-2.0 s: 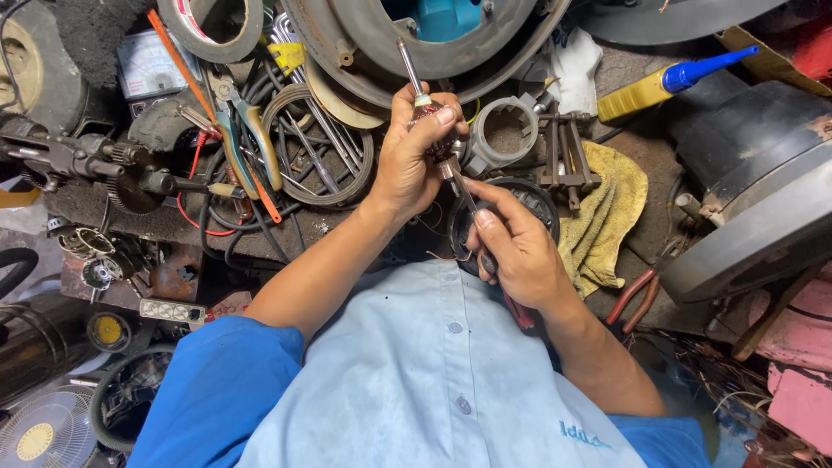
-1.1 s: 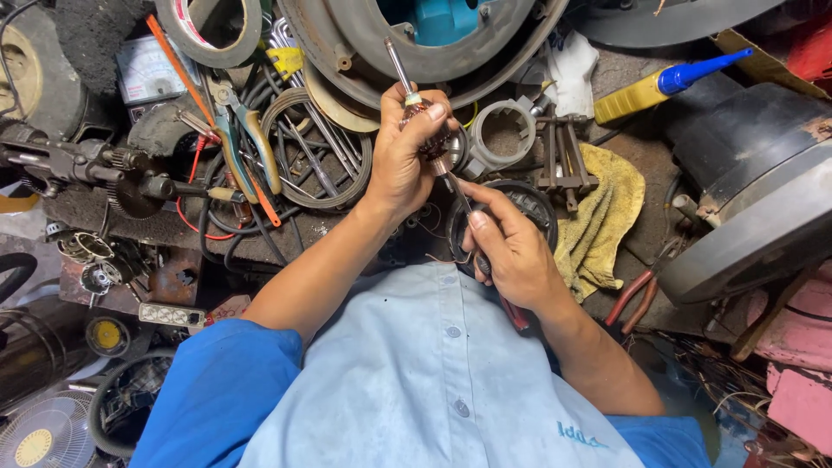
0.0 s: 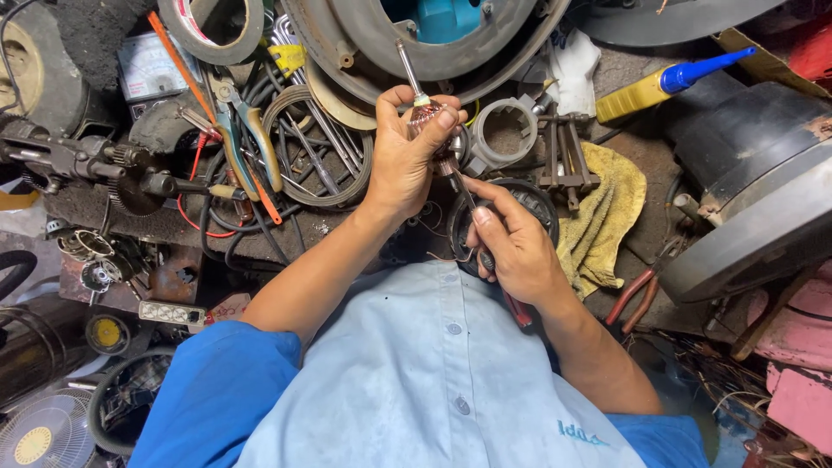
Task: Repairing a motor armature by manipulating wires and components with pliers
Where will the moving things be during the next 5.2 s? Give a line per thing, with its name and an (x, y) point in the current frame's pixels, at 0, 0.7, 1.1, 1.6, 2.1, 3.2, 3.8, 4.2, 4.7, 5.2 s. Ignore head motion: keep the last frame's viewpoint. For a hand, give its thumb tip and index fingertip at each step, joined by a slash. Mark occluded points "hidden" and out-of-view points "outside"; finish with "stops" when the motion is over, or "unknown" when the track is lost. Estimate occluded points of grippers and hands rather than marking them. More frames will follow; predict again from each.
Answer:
left hand: (446, 114)/(413, 99) (435, 105)/(416, 96) (434, 102)/(415, 92) (429, 99)/(409, 89) (439, 106)/(416, 94) (448, 110)/(419, 98) stops

